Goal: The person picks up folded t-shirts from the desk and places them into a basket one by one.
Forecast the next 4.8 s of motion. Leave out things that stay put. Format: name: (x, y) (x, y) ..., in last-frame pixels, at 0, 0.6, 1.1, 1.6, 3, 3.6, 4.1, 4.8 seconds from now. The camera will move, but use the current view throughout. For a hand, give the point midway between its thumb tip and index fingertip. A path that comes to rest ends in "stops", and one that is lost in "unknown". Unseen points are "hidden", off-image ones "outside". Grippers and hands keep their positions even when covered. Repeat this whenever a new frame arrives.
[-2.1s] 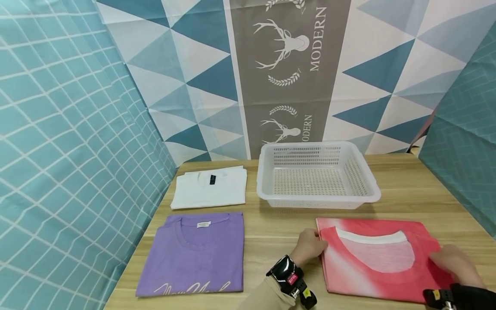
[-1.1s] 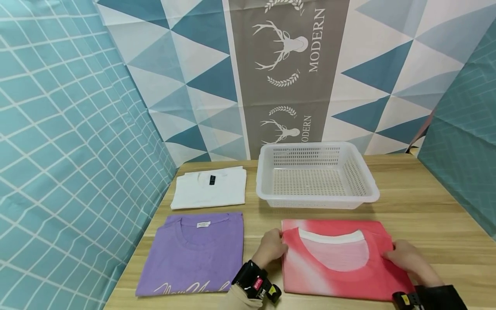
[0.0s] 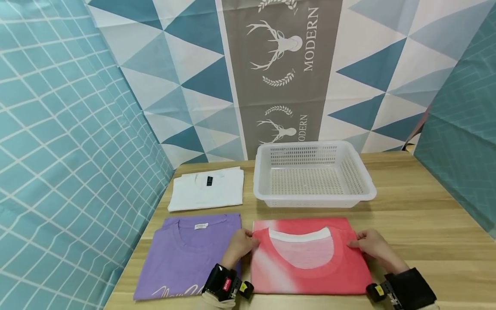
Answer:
pink and white folded t-shirt: (308, 256) (308, 255) (307, 256) (307, 256) (309, 254) (309, 248) (310, 238) (319, 220)
left hand: (252, 242) (255, 236) (261, 235) (260, 237) (259, 237) (258, 234) (259, 224) (261, 205)
right hand: (349, 248) (341, 240) (339, 239) (339, 239) (345, 240) (349, 237) (353, 229) (366, 212)

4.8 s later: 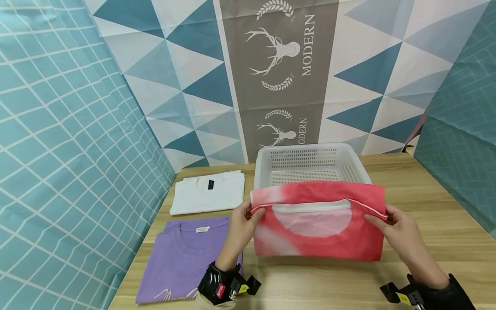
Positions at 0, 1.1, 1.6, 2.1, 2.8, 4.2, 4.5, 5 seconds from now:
pink and white folded t-shirt: (318, 221) (322, 188) (321, 173) (317, 162) (312, 169) (310, 177) stops
left hand: (261, 206) (262, 176) (262, 161) (263, 151) (266, 159) (272, 173) (275, 176) (277, 175)
right hand: (364, 213) (373, 178) (373, 160) (363, 148) (352, 161) (343, 175) (338, 179) (336, 178)

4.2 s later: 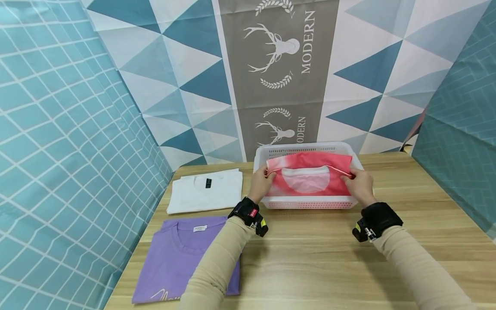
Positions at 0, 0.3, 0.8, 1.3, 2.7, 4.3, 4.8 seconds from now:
purple folded t-shirt: (191, 257) (191, 257) (191, 257) (191, 257) (191, 257) (199, 257) (214, 255)
left hand: (270, 173) (273, 176) (275, 174) (276, 173) (264, 181) unknown
right hand: (342, 174) (337, 178) (335, 177) (335, 174) (317, 175) (233, 282) (256, 277)

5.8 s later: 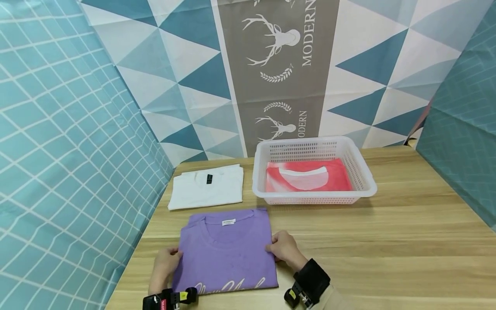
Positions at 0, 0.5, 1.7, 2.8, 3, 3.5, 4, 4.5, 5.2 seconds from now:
purple folded t-shirt: (226, 251) (248, 256) (262, 260) (296, 258) stops
left hand: (174, 254) (195, 259) (210, 240) (251, 231) (252, 234) (251, 236) stops
right hand: (267, 252) (292, 256) (299, 234) (328, 234) (326, 235) (326, 234) (327, 231) (328, 227) (333, 226)

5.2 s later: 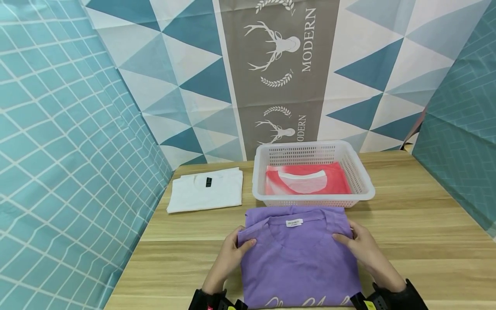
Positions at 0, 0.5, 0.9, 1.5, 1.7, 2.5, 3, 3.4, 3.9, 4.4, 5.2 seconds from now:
purple folded t-shirt: (298, 257) (302, 250) (303, 242) (304, 232) (305, 227) (307, 204) (313, 189) (313, 173) (311, 160) (310, 162) (310, 170)
left hand: (251, 241) (252, 240) (251, 236) (251, 225) (251, 220) (250, 198) (255, 179) (255, 163) (257, 150) (263, 151) (269, 166)
right hand: (332, 229) (340, 228) (343, 226) (346, 216) (347, 211) (351, 186) (358, 170) (359, 155) (354, 139) (349, 145) (346, 161)

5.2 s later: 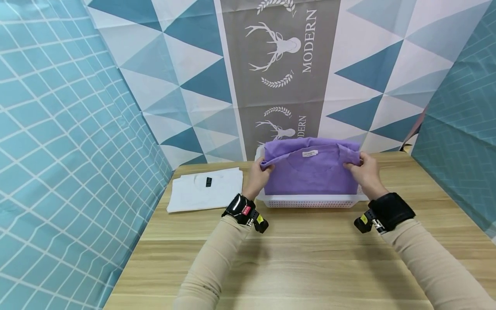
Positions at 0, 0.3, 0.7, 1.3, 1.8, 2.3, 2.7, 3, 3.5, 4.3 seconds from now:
left hand: (269, 166) (270, 167) (271, 171) (272, 176) (271, 189) (270, 186) (269, 182) unknown
right hand: (346, 161) (347, 162) (341, 168) (337, 181) (344, 190) (345, 187) (348, 185) (352, 181) unknown

